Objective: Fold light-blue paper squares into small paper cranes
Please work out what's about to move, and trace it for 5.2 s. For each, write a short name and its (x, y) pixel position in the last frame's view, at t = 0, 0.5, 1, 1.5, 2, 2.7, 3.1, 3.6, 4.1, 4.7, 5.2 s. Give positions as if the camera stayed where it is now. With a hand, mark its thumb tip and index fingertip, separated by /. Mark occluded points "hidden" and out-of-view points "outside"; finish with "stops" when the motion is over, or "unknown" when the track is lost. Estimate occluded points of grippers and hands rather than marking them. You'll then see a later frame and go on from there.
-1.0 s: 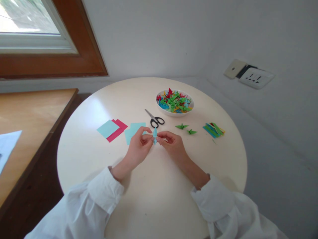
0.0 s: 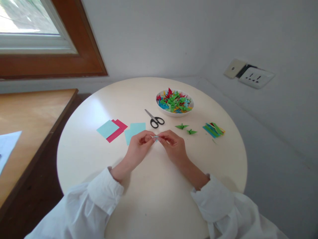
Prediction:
right hand: (158, 137)/(157, 139) (159, 138)/(157, 138) (157, 139)/(157, 138) (156, 139)/(159, 138) (155, 138)/(160, 133) (158, 136)/(159, 131) (159, 135)/(160, 128) (157, 139)/(157, 137) stops

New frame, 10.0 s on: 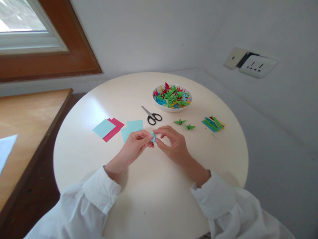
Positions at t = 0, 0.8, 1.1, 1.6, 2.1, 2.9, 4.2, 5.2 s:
left hand: (154, 136)/(153, 141) (155, 139)/(153, 144) (155, 138)/(154, 141) (157, 137)/(153, 136) (157, 137)/(154, 138) (156, 138)/(154, 137) (153, 134)/(151, 138) (151, 134)/(154, 130)
right hand: (157, 139)/(152, 133) (156, 140)/(157, 140) (157, 140)/(158, 140) (156, 137)/(158, 139) (156, 137)/(157, 139) (155, 136)/(155, 138) (156, 136)/(157, 138) (154, 135)/(153, 136)

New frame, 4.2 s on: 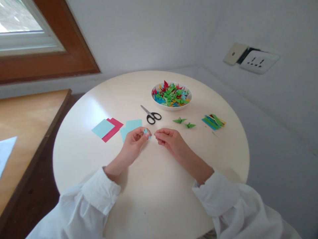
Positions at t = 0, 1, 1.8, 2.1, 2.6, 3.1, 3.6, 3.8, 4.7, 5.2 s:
small light-blue paper crane: (148, 134) (152, 132) (154, 133) (155, 133) (151, 134) (153, 133) (149, 134) (148, 133) (151, 132) (153, 131)
left hand: (151, 134)/(150, 138) (150, 133)/(153, 129) (155, 138)/(155, 133) (154, 137)/(155, 135) (149, 130)/(150, 132) (149, 131)/(151, 133) (145, 128)/(146, 132) (145, 128)/(145, 132) (143, 127)/(143, 126) (149, 138)/(156, 135)

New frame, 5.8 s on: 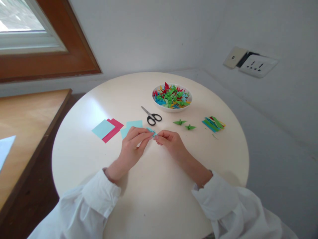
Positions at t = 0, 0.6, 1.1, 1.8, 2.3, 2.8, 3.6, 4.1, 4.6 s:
small light-blue paper crane: (152, 133) (152, 133) (153, 133) (152, 133) (165, 125) (191, 117) (189, 120) stops
light-blue paper square: (125, 133) (125, 133) (125, 133) (125, 133) (125, 133) (125, 133) (125, 133) (134, 133) (135, 129)
left hand: (150, 137)/(155, 135) (148, 135)/(153, 134) (148, 136)/(151, 134) (147, 134)/(150, 135) (144, 132)/(147, 127) (141, 130)/(146, 127) (123, 120)/(127, 118) (142, 134)/(136, 120) (139, 131)/(136, 122)
right hand: (154, 137)/(158, 143) (154, 137)/(157, 143) (154, 137)/(157, 143) (154, 137)/(157, 143) (168, 125)/(168, 131) (197, 116)/(194, 119) (200, 114)/(199, 118) (203, 114)/(200, 116) (183, 116)/(180, 115)

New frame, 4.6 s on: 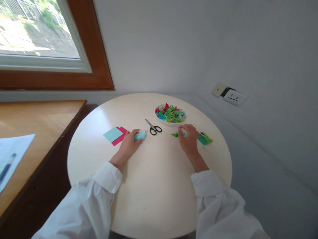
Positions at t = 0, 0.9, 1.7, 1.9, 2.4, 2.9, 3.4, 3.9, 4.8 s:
light-blue paper square: (140, 136) (151, 146) (152, 152) stops
left hand: (143, 139)/(140, 131) (146, 148)/(148, 149) (145, 163)/(149, 160) (145, 164)/(150, 159) (145, 165)/(150, 160) (146, 167)/(149, 158) stops
right hand: (179, 130)/(177, 129) (157, 147)/(153, 149) (158, 153)/(157, 155) (157, 152)/(155, 150) stops

